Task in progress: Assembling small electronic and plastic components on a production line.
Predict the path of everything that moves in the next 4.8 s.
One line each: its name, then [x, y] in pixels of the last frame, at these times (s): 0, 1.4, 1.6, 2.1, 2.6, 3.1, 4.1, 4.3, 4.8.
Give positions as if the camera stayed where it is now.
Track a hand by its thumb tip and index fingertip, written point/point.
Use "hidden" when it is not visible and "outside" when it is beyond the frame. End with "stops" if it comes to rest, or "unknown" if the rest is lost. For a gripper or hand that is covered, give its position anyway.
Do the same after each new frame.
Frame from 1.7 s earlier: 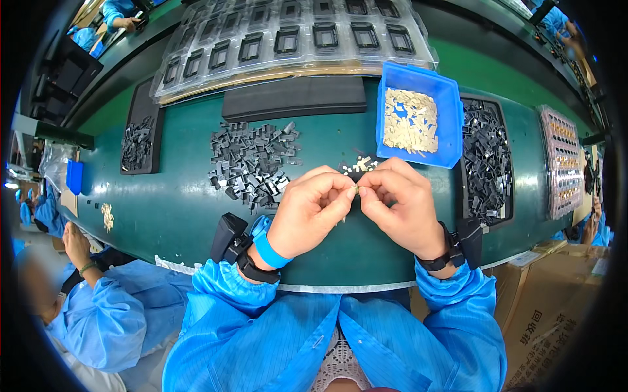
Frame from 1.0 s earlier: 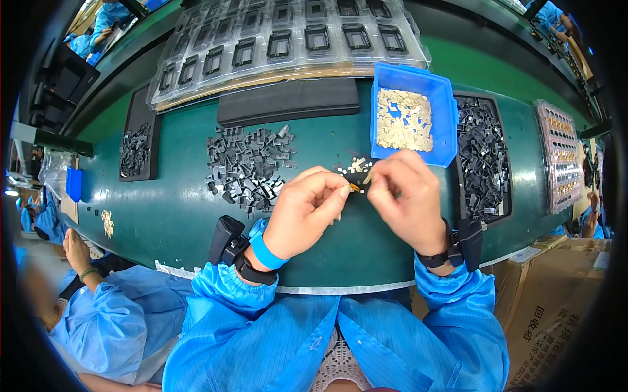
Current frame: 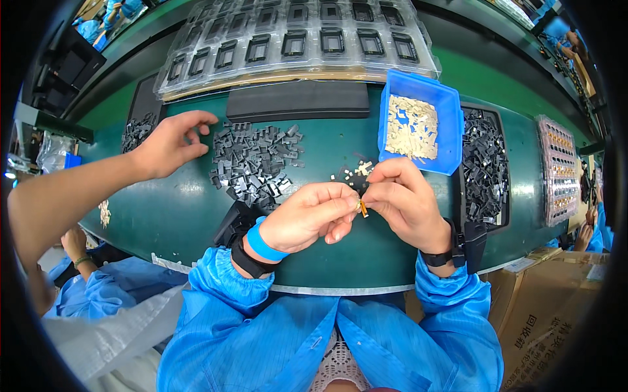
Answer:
black and amber adhesive flex strip: [363, 207] [375, 211] [390, 167] [450, 131] [448, 133] [433, 137] [366, 186] [364, 189] [360, 188]
left hand: [352, 198]/[354, 214] [359, 214]/[356, 208] [345, 195]/[341, 191] [390, 124]/[387, 118] [276, 174]/[272, 164] [297, 173]/[293, 168] [346, 198]/[354, 183] [343, 197]/[352, 184] [340, 195]/[345, 183]
right hand: [366, 205]/[369, 195] [369, 201]/[377, 197] [391, 171]/[395, 168] [447, 136]/[444, 135] [449, 140]/[444, 138] [430, 145]/[429, 144] [369, 199]/[385, 166] [367, 199]/[382, 170] [373, 193]/[380, 191]

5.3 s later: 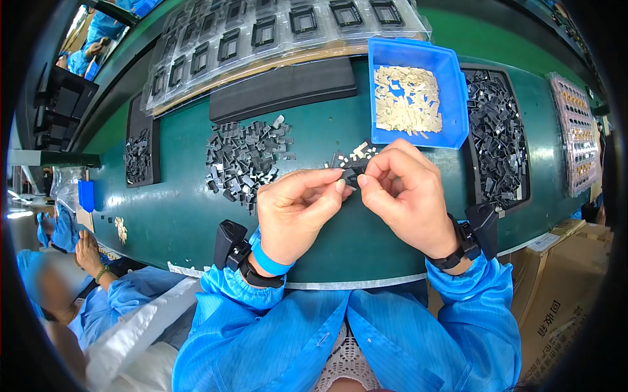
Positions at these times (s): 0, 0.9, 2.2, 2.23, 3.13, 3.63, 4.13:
left hand: [336, 187]/[340, 173] [337, 188]/[338, 174] [334, 185]/[338, 171] [335, 186]/[340, 171] [331, 186]/[345, 172] [333, 181]/[343, 167] [343, 197]/[339, 156]

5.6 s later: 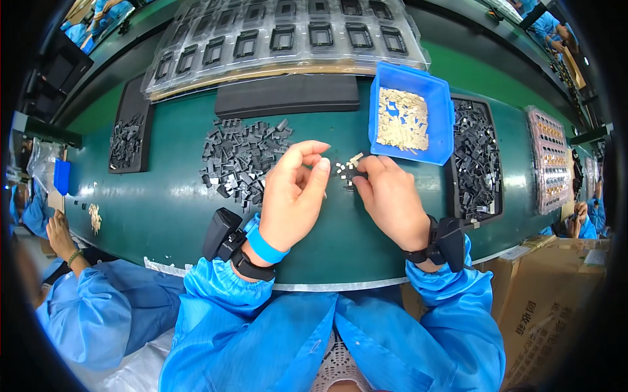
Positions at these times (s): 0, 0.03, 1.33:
left hand: [323, 164]/[322, 149] [325, 165]/[323, 150] [341, 177]/[347, 175]

